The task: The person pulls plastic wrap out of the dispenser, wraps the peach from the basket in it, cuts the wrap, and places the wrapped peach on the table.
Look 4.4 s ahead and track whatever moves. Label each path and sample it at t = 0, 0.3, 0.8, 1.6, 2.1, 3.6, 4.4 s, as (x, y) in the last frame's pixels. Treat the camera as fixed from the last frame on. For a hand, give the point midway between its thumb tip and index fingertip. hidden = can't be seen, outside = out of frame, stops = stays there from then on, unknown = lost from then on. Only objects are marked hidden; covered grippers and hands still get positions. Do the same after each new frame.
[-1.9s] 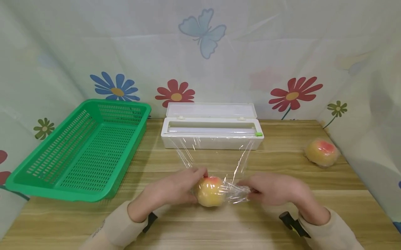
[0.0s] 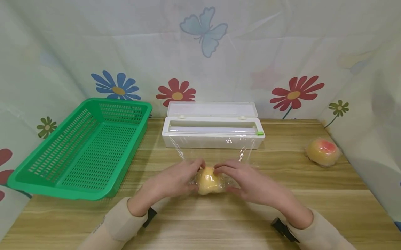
yellow and red peach: (209, 181) (210, 179) (211, 177) (211, 173) (210, 170) (211, 162) (211, 158)
clear plastic wrap sheet: (214, 157) (214, 156) (214, 155) (214, 152) (214, 151) (214, 147) (219, 148)
left hand: (205, 177) (206, 176) (206, 172) (211, 169) (209, 164) (212, 162) (212, 155)
right hand: (221, 180) (221, 179) (220, 176) (219, 168) (218, 169) (219, 161) (221, 158)

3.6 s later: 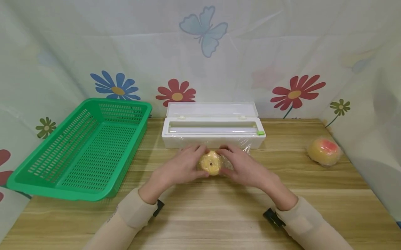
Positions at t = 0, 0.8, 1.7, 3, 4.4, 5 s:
yellow and red peach: (211, 162) (211, 158) (211, 155) (212, 155) (232, 174) (232, 174)
clear plastic wrap sheet: (214, 147) (220, 148) (223, 153) (226, 153) (242, 166) (242, 166)
left hand: (212, 162) (212, 155) (212, 155) (212, 151) (234, 144) (249, 135)
right hand: (219, 161) (222, 158) (221, 156) (257, 131) (256, 134) (256, 135)

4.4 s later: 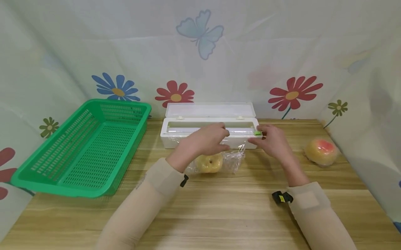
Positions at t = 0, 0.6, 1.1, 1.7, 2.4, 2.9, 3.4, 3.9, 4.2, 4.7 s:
left hand: (230, 144) (245, 135) (258, 137) (258, 135) (263, 129) (261, 129) (256, 127) (256, 127) (255, 127) (249, 127)

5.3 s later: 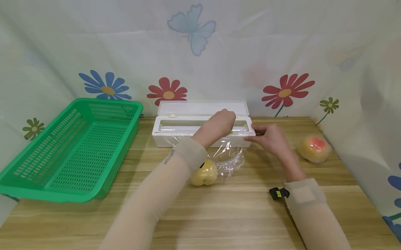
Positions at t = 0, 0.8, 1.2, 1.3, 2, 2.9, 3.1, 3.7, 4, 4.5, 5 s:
small green slide cutter: (232, 132) (210, 132) (205, 132) (204, 132) hidden hidden hidden hidden hidden hidden hidden
left hand: (230, 127) (210, 131) (207, 132) (205, 132) (189, 132) (184, 131) (184, 131) (180, 132) (169, 131) (164, 130) (173, 131)

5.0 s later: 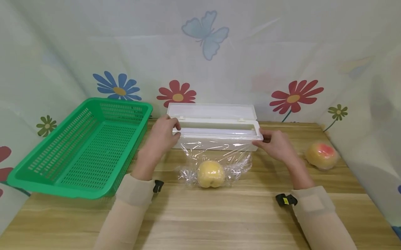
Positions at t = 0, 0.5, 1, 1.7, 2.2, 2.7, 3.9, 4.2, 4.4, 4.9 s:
clear plastic wrap sheet: (215, 159) (215, 159) (216, 159) (215, 157) (206, 156) (207, 156) (202, 162) (198, 172) (199, 181) (209, 170)
left hand: (181, 132) (185, 160) (189, 160) (186, 160) (187, 160) (184, 162) (182, 157) (198, 163) (207, 173) (210, 173)
right hand: (257, 135) (257, 134) (260, 134) (266, 125) (216, 168) (215, 171) (213, 169) (213, 172) (213, 171) (214, 162)

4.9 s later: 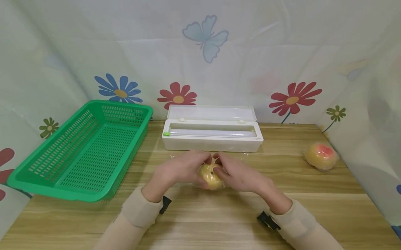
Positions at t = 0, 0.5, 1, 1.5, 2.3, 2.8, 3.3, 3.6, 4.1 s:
yellow and red peach: (212, 176) (212, 168) (209, 165) (210, 168) (212, 170) (216, 158) (215, 153) stops
clear plastic wrap sheet: (211, 172) (211, 168) (209, 165) (210, 169) (209, 170) (218, 163) (218, 157) (217, 156) (214, 151)
left hand: (212, 174) (213, 166) (210, 158) (210, 160) (208, 150) (206, 150) (209, 142) (209, 140) (209, 136)
right hand: (216, 163) (217, 160) (218, 163) (217, 167) (218, 168) (220, 159) (221, 155) stops

